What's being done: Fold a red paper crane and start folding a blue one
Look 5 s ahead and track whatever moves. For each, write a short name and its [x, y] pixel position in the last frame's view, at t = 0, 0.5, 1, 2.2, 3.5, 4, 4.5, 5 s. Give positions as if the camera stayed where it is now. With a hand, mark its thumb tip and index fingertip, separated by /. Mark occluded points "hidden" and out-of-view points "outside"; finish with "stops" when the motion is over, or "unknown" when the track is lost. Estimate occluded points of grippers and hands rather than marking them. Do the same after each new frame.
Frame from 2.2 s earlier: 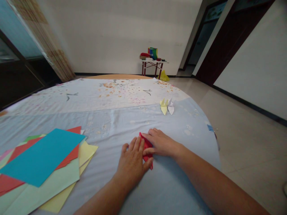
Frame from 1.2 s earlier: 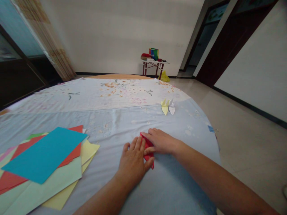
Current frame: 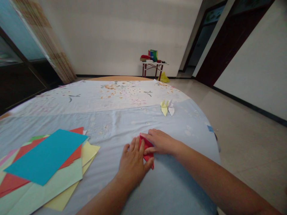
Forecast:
left hand: [152, 157]/[145, 140] [152, 158]/[145, 142] [147, 154]/[144, 137] [148, 139]/[147, 143] [149, 140]/[148, 144] [148, 140]/[147, 143] [152, 164]/[150, 148] [157, 175]/[150, 154]
right hand: [144, 155]/[140, 135] [145, 154]/[140, 133] [143, 139]/[143, 138] [145, 132]/[145, 134] [145, 131]/[147, 133] [146, 129]/[143, 127] [144, 137]/[143, 128] [141, 144]/[142, 126]

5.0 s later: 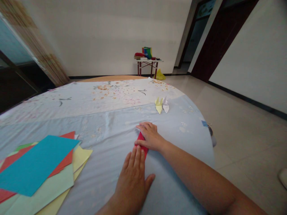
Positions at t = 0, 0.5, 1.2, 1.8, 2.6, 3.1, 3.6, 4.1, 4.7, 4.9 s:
red folded origami paper: [141, 148] [141, 148] [141, 148] [139, 151] [136, 145] stops
left hand: [151, 175]/[145, 154] [151, 174]/[145, 153] [152, 179]/[145, 154] [140, 161]/[137, 153] [133, 154]/[138, 151] [138, 163]/[136, 153] [136, 157]/[137, 155] [136, 153]/[138, 152] stops
right hand: [135, 144]/[136, 127] [140, 132]/[143, 119] [141, 145]/[141, 128] [138, 146]/[136, 135] [140, 152]/[140, 149] [143, 151]/[142, 148] [142, 150]/[141, 150] [142, 151]/[142, 147] [141, 151]/[141, 148] [141, 152]/[140, 149]

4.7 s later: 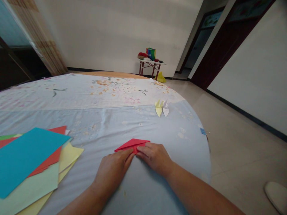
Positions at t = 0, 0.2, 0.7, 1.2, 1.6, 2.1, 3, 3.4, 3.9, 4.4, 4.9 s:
left hand: [133, 155]/[136, 153] [133, 155]/[135, 153] [131, 153]/[133, 153] [130, 151]/[131, 154] [131, 150]/[129, 155] [139, 172]/[136, 155] [139, 171]/[135, 156] [138, 172]/[133, 154] [138, 171]/[133, 154] [136, 172]/[131, 154] [135, 172]/[132, 155]
right hand: [137, 155]/[138, 151] [137, 155]/[136, 152] [138, 150]/[139, 151] [138, 151]/[138, 151] [137, 149]/[139, 151] [137, 148]/[140, 151] [140, 156]/[137, 152] [137, 158]/[133, 152] [137, 157]/[133, 153] [142, 155]/[138, 152] [140, 156]/[138, 154]

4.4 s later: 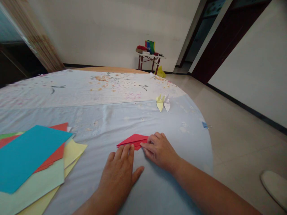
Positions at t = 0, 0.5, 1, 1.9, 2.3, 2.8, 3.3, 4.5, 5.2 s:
left hand: [140, 165]/[134, 148] [139, 165]/[135, 149] [132, 152]/[130, 144] [132, 155]/[134, 152] [130, 152]/[133, 151] [113, 139]/[114, 135] [113, 143]/[117, 143] [131, 148]/[132, 147] [133, 147]/[135, 149]
right hand: [144, 149]/[141, 147] [143, 150]/[141, 149] [141, 149]/[139, 145] [140, 152]/[134, 143] [140, 147]/[137, 145] stops

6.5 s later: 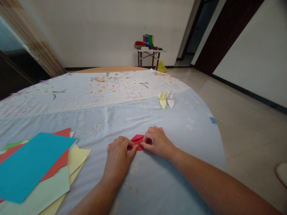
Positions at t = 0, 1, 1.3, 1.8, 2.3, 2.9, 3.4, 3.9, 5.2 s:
red folded origami paper: [138, 142] [138, 142] [137, 142] [139, 142] [139, 142] [141, 142] [124, 132] [139, 141] [141, 140]
left hand: [137, 145]/[135, 148] [136, 146]/[135, 147] [139, 155]/[140, 147] [139, 159]/[139, 148] [138, 159]/[138, 149] [142, 153]/[142, 142] [127, 134]/[128, 133] [119, 134]/[108, 126] [140, 149]/[142, 147]
right hand: [142, 144]/[145, 145] [140, 143]/[145, 144] [140, 144]/[145, 144] [143, 142]/[151, 139] [145, 143]/[150, 139] [145, 139]/[147, 137] [142, 141]/[142, 125] [147, 134]/[140, 133] [145, 146]/[146, 144]

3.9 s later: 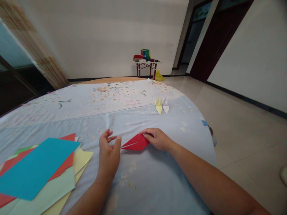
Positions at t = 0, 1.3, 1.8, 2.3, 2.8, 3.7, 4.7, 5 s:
left hand: [119, 136]/[110, 129] [138, 149]/[140, 149] [138, 147]/[138, 148] [137, 146]/[136, 149] [134, 147]/[137, 142] [140, 156]/[142, 147] [134, 153]/[136, 144] [137, 152]/[135, 143]
right hand: [144, 136]/[138, 136] [143, 147]/[143, 146] [142, 144]/[145, 144] [142, 143]/[145, 144] [141, 144]/[145, 144] [146, 138]/[150, 137] [147, 139]/[144, 132] [144, 145]/[141, 141]

